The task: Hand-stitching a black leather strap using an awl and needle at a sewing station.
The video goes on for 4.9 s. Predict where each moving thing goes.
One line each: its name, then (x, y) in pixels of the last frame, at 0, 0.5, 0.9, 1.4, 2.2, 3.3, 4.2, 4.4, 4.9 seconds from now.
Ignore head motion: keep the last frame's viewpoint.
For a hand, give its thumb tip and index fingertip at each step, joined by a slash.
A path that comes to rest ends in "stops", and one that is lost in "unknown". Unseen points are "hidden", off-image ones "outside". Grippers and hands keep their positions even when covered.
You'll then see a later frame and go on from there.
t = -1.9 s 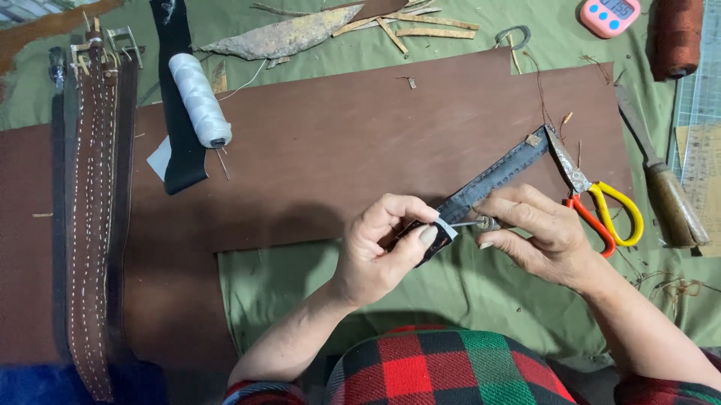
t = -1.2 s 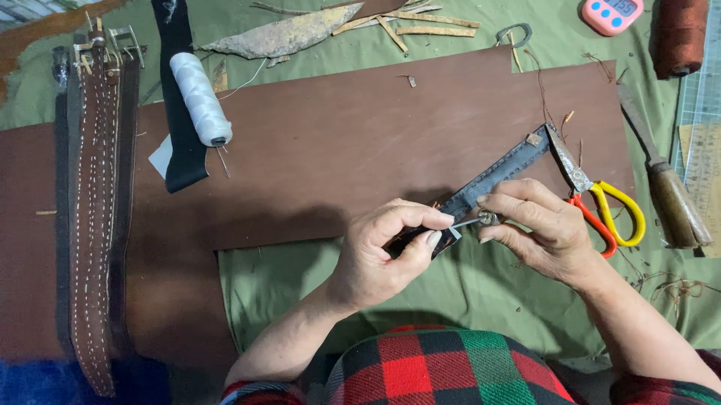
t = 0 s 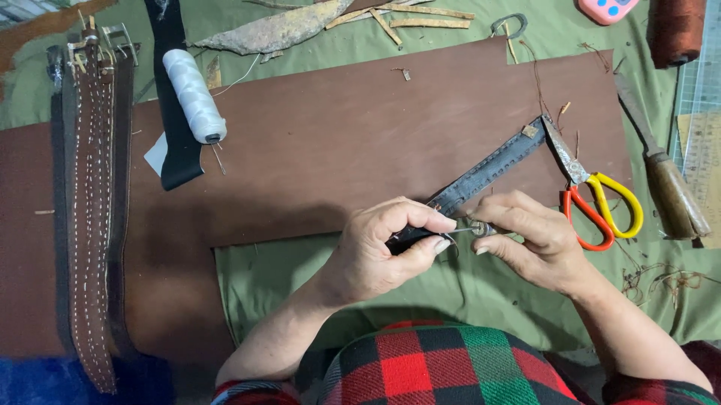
black leather strap: (457, 194) (457, 199) (469, 205) (470, 212) (463, 197) (429, 228) (427, 231) stops
stitching awl: (484, 228) (478, 239) (473, 244) (465, 245) (457, 226) (453, 231) stops
left hand: (444, 242)/(448, 227) (445, 247)/(452, 231) (441, 242)/(447, 218) (436, 240)/(442, 216) (423, 205)/(417, 202) (404, 190)/(411, 186) (400, 199)/(402, 195) (396, 198)/(398, 194) (391, 198)/(393, 196)
right hand: (467, 240)/(467, 214) (463, 256)/(451, 232) (471, 254)/(448, 231) (480, 253)/(452, 228) (447, 228)/(441, 197) (445, 240)/(434, 213) (438, 230)/(436, 203) stops

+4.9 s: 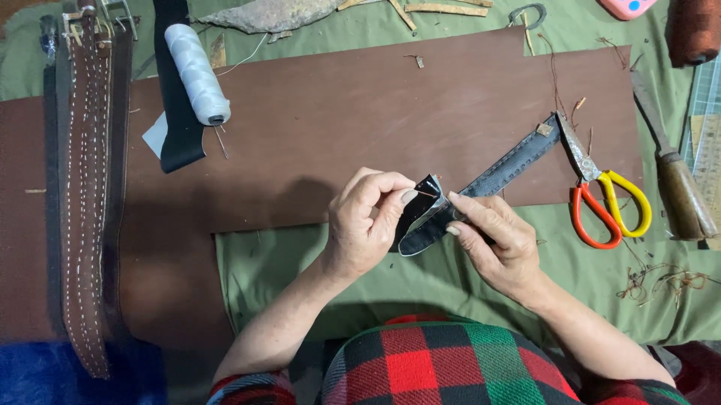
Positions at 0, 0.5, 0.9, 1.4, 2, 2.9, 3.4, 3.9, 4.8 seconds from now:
black leather strap: (439, 223) (437, 225) (432, 228) (442, 240) (440, 236) (438, 229) (435, 229) (438, 231) (456, 213)
stitching awl: (464, 220) (460, 224) (457, 224) (462, 230) (464, 229) (473, 263) (469, 264) (458, 231) (458, 242)
left hand: (406, 186)/(408, 184) (410, 187)/(411, 185) (429, 215)/(433, 186) (428, 212)/(436, 204) (438, 221)/(437, 185) (430, 207)/(435, 201) (424, 211)/(429, 207) (423, 217)/(425, 211) (430, 231)/(428, 225)
right hand: (453, 225)/(452, 197) (454, 228)/(445, 204) (459, 229)/(446, 212) (458, 231)/(444, 206) (463, 230)/(448, 208) (462, 243)/(444, 238) (462, 245)/(447, 239) (457, 232)/(450, 221) (459, 245)/(441, 235)

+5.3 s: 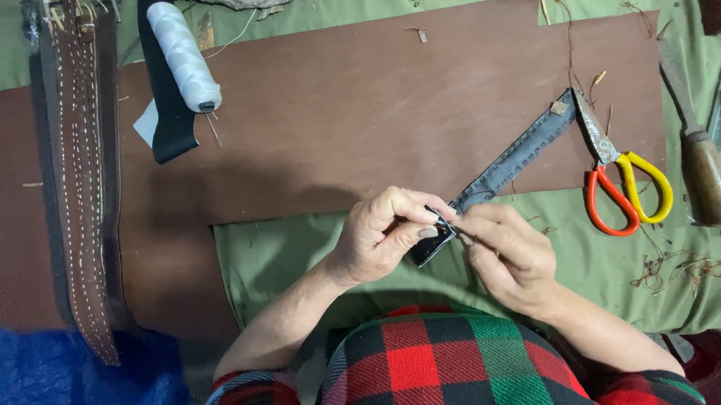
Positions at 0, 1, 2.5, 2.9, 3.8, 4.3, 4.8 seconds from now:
black leather strap: (462, 204) (466, 206) (455, 212) (452, 221) (446, 222) (445, 224) (455, 210)
stitching awl: (464, 236) (465, 239) (457, 222) (456, 212) (460, 211) (456, 218) (454, 221)
left hand: (438, 228)/(436, 221) (437, 227)/(438, 221) (430, 208)/(431, 206) (432, 212)/(428, 206) (425, 204)/(432, 196) (435, 207)/(431, 203) (430, 218)/(428, 211)
right hand: (467, 236)/(450, 221) (464, 240)/(452, 227) (472, 228)/(455, 217) (473, 220)/(457, 206) (465, 208)/(452, 198) (456, 218)/(444, 205) (471, 231)/(457, 216)

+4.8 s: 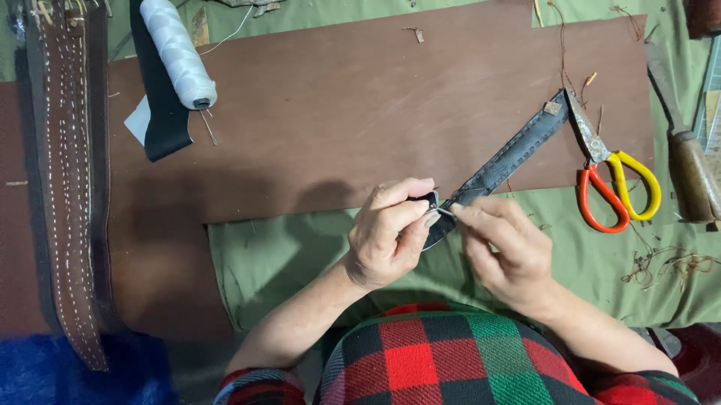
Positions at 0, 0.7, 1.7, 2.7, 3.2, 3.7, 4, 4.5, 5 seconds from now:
black leather strap: (455, 202) (466, 193) (460, 265) (475, 268) (468, 254) (455, 259) (471, 242) (454, 258) (451, 257)
stitching awl: (453, 215) (463, 237) (472, 235) (470, 231) (466, 215) (464, 227) (502, 190) (493, 233) (493, 228)
left hand: (431, 211)/(429, 203) (446, 230)/(430, 167) (444, 237)/(443, 214) (439, 232)/(442, 211) (436, 222)/(440, 199) (440, 230)/(440, 203) (402, 219)/(406, 201) (416, 239)/(432, 197) (424, 236)/(429, 202)
right hand: (469, 225)/(455, 210) (466, 227)/(444, 205) (479, 236)/(450, 213) (480, 234)/(452, 213) (462, 219)/(453, 210) (462, 234)/(455, 244) (502, 199)/(499, 193) (450, 240)/(443, 219) (450, 231)/(435, 215)

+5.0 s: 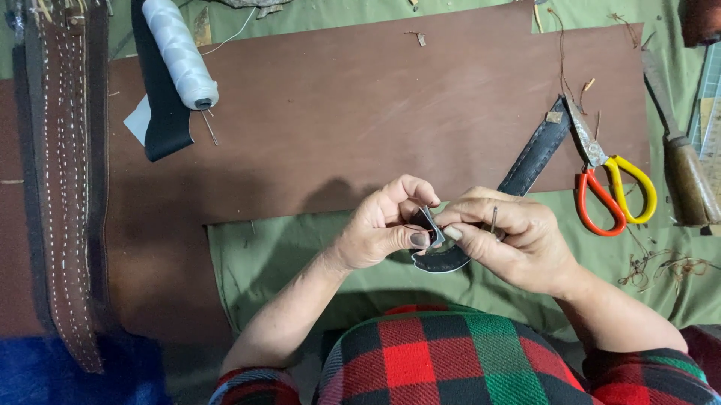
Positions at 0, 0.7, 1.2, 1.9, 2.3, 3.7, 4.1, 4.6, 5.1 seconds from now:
black leather strap: (453, 259) (458, 274) (461, 260) (460, 255) (457, 256) (467, 244) (465, 246) (464, 254) (466, 244)
stitching awl: (496, 231) (500, 224) (495, 230) (496, 218) (492, 220) (522, 174) (521, 202) (504, 208) (492, 197)
left hand: (427, 238)/(431, 204) (442, 246)/(443, 223) (445, 232)/(447, 205) (441, 223)/(441, 199) (441, 219)/(442, 196) (447, 202)/(440, 186) (445, 200)/(433, 194) (445, 200)/(446, 194) (432, 197)/(434, 195)
right hand: (453, 233)/(438, 217) (464, 233)/(459, 239) (463, 219)/(457, 219) (454, 209)/(449, 202) (468, 193)/(457, 190) (498, 157)/(495, 154) (479, 202)/(482, 192) (466, 200)/(467, 203) (485, 174)/(467, 155)

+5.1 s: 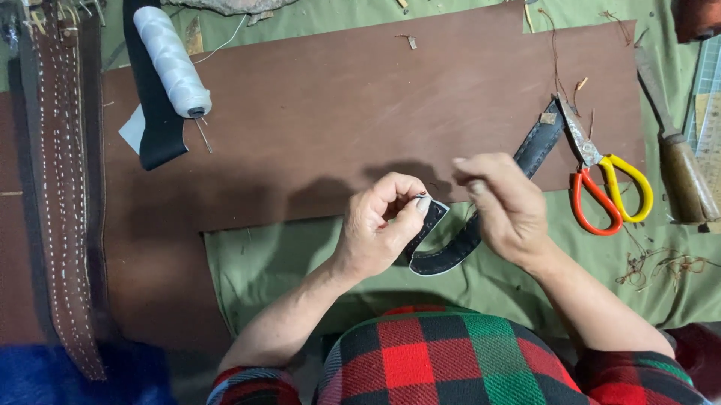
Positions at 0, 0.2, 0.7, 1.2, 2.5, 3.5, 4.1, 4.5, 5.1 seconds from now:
black leather strap: (457, 250) (456, 253) (456, 253) (458, 250) (450, 257) (410, 3) (344, 104) (344, 106) (335, 127)
stitching awl: (482, 202) (462, 199) (443, 198) (461, 195) (455, 215) (456, 141) (434, 165) (447, 172) (449, 182)
left hand: (423, 204)/(425, 202) (422, 204)/(425, 204) (422, 201)/(424, 197) (418, 191)/(422, 190) (418, 182)/(417, 175) (510, 160)/(503, 80) (437, 143)/(443, 146) (445, 153)/(449, 153) (419, 173)/(433, 191)
right hand: (475, 181)/(457, 161) (442, 187)/(430, 178) (430, 195)/(419, 188) (443, 182)/(432, 166) (443, 209)/(428, 183) (465, 143)/(465, 102) (442, 162)/(430, 154) (451, 143)/(443, 161) (447, 152)/(443, 171)

